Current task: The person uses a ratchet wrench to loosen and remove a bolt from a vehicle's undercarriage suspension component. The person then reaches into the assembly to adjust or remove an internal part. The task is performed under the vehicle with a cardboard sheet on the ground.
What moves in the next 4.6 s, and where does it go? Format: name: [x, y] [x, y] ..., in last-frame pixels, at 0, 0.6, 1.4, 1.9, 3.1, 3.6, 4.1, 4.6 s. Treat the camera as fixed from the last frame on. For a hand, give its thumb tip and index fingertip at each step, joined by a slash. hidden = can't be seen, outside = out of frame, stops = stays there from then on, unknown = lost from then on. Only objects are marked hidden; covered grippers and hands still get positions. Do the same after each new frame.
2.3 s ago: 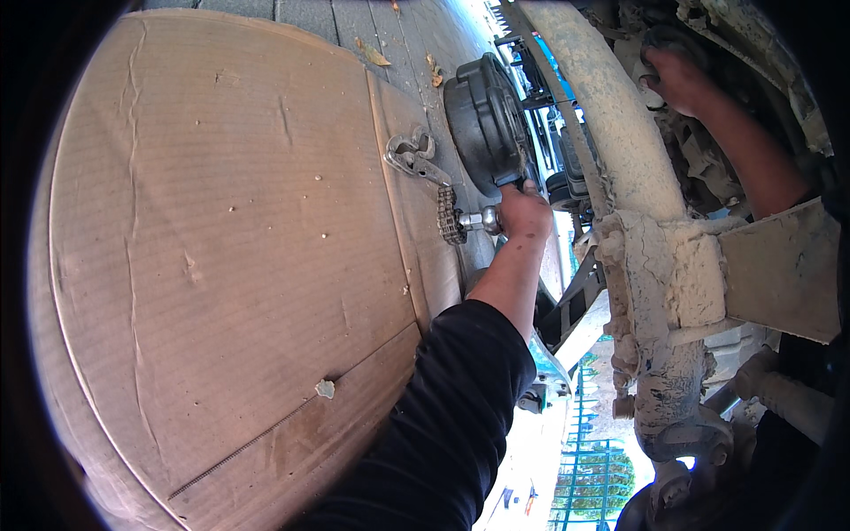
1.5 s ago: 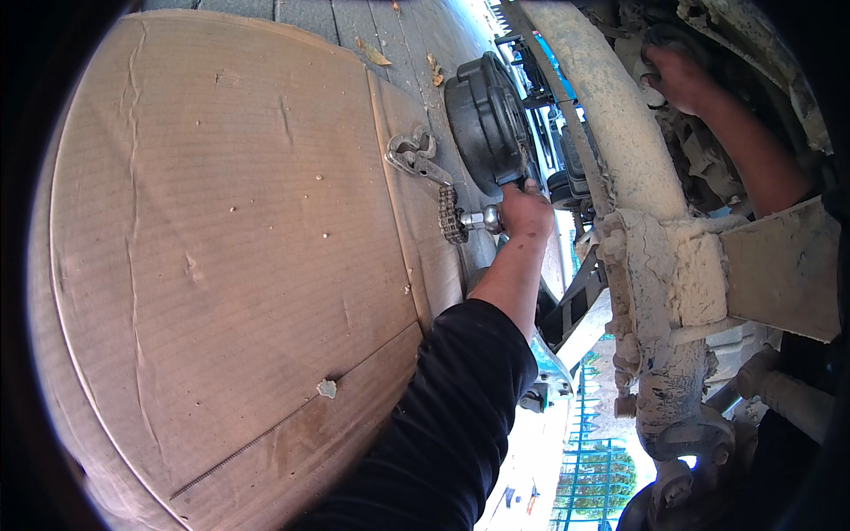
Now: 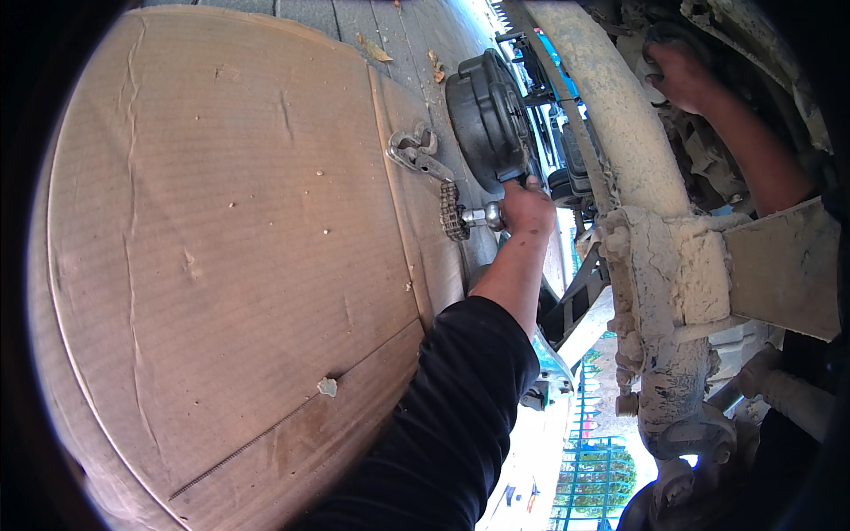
left hand: [531, 180]/[514, 174] [531, 181]/[513, 173] [530, 181]/[512, 173] [531, 181]/[511, 172] [531, 181]/[510, 171] [529, 173]/[509, 163] stops

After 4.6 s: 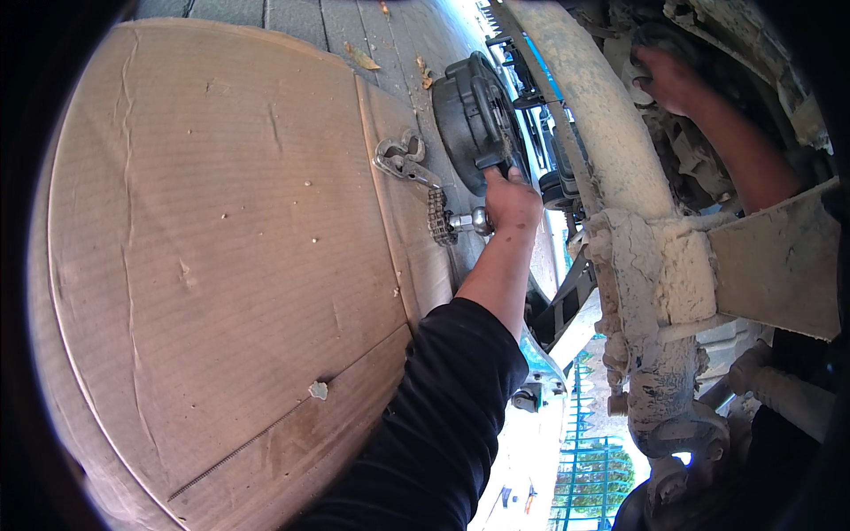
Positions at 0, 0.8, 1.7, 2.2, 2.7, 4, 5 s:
left hand: [513, 172]/[493, 162] [509, 163]/[496, 159] [502, 146]/[487, 145] stops

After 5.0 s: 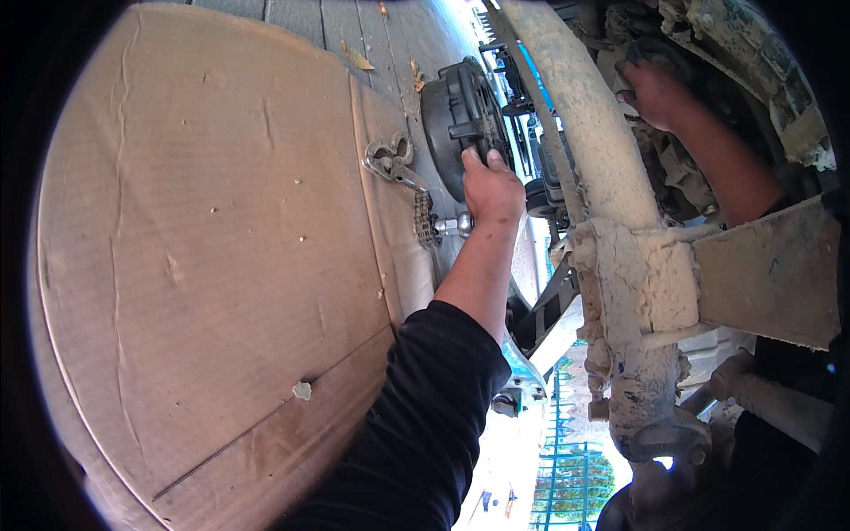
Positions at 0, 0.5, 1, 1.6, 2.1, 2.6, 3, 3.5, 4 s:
left hand: [493, 155]/[475, 152] [493, 154]/[475, 151] [493, 154]/[474, 152] [494, 165]/[474, 165] [496, 179]/[476, 180] [497, 182]/[477, 183] [497, 182]/[478, 184] [501, 173]/[480, 173] [503, 194]/[488, 193]

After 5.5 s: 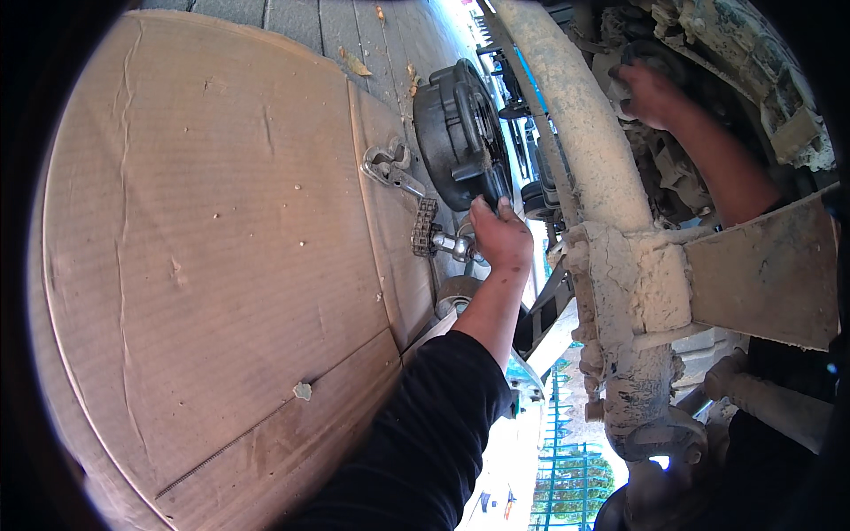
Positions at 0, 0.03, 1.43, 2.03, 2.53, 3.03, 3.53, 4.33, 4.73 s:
right hand: [630, 108]/[613, 70] [630, 108]/[612, 71] [627, 112]/[609, 72] [628, 118]/[610, 76] [629, 118]/[610, 77] [629, 108]/[613, 68] [631, 107]/[618, 67] [631, 115]/[617, 87] [599, 106]/[602, 100]

